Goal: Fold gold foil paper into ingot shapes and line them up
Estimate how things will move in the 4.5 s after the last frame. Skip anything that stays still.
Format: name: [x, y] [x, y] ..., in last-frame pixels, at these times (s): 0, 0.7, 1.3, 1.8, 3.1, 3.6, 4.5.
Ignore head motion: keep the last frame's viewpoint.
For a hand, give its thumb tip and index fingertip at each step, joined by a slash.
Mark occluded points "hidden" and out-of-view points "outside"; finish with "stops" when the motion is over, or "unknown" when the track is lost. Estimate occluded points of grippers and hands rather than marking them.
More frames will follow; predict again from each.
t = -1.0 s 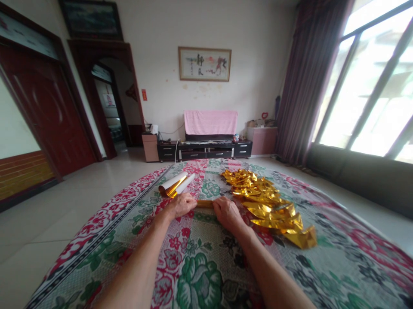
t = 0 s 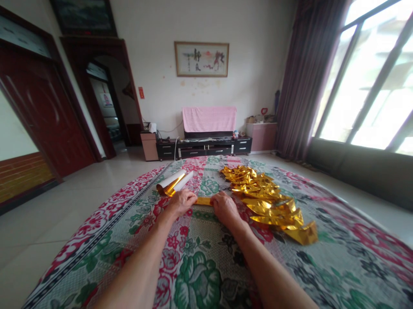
left hand: [196, 198]/[197, 201] [195, 196]/[199, 197] [199, 199]/[200, 194] [199, 197]/[200, 193] [199, 194]/[200, 193] [198, 195]/[200, 192] [198, 193]/[200, 187]
right hand: [216, 201]/[211, 204] [215, 198]/[211, 202] [218, 194]/[212, 195] stops

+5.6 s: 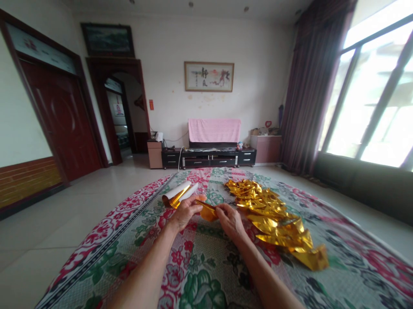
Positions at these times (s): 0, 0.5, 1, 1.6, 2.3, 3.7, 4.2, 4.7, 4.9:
gold foil sheet with white backing: [208, 211] [208, 208] [209, 211] [210, 204] [212, 209] [207, 204] [211, 202] [207, 199] [205, 198]
left hand: [202, 207]/[205, 198] [200, 206]/[205, 198] [204, 206]/[205, 197] [202, 205]/[204, 196] [202, 209]/[205, 201] [197, 196]/[198, 201] [199, 201]/[202, 202] [195, 198]/[197, 197] [192, 195]/[194, 192]
right hand: [218, 208]/[214, 210] [218, 204]/[216, 210] [217, 204]/[215, 207] [220, 201]/[220, 198] [224, 202]/[222, 202] [218, 209]/[219, 209] [223, 206]/[223, 206] [223, 210]/[222, 211] [223, 212]/[222, 214]

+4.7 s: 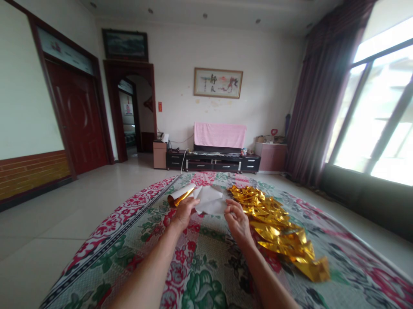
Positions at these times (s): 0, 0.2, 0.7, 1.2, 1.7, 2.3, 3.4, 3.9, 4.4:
gold foil sheet with white backing: [211, 202] [209, 201] [210, 202] [214, 209] [216, 217] [214, 215] [214, 220] [210, 217] [204, 217]
left hand: [200, 200]/[201, 199] [198, 197]/[199, 194] [200, 198]/[201, 198] [202, 205]/[207, 204] [199, 203]/[205, 197] [214, 207]/[215, 209] [214, 204]/[215, 203] [210, 200]/[206, 205] [203, 201]/[199, 204]
right hand: [227, 214]/[226, 215] [226, 216]/[225, 218] [226, 215]/[223, 216] [236, 201]/[230, 202] [228, 206]/[230, 200] [225, 203]/[229, 196] [224, 203]/[220, 203] [214, 211]/[211, 211] [210, 220]/[209, 221]

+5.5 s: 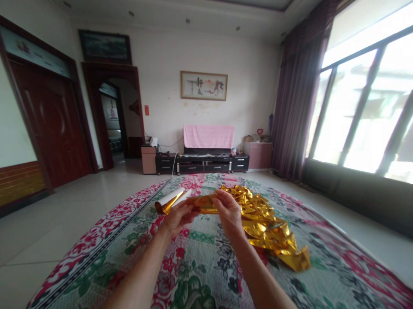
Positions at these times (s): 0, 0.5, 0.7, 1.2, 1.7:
gold foil sheet with white backing: [205, 203] [199, 211] [197, 219] [197, 225] [202, 219]
left hand: [193, 207]/[194, 201] [186, 209]/[188, 208] [186, 208]/[189, 212] [191, 220]/[197, 216] [193, 211]/[196, 201]
right hand: [214, 198]/[216, 192] [212, 214]/[210, 216] [212, 223]/[207, 225] [216, 227]/[205, 227] [208, 218]/[206, 206]

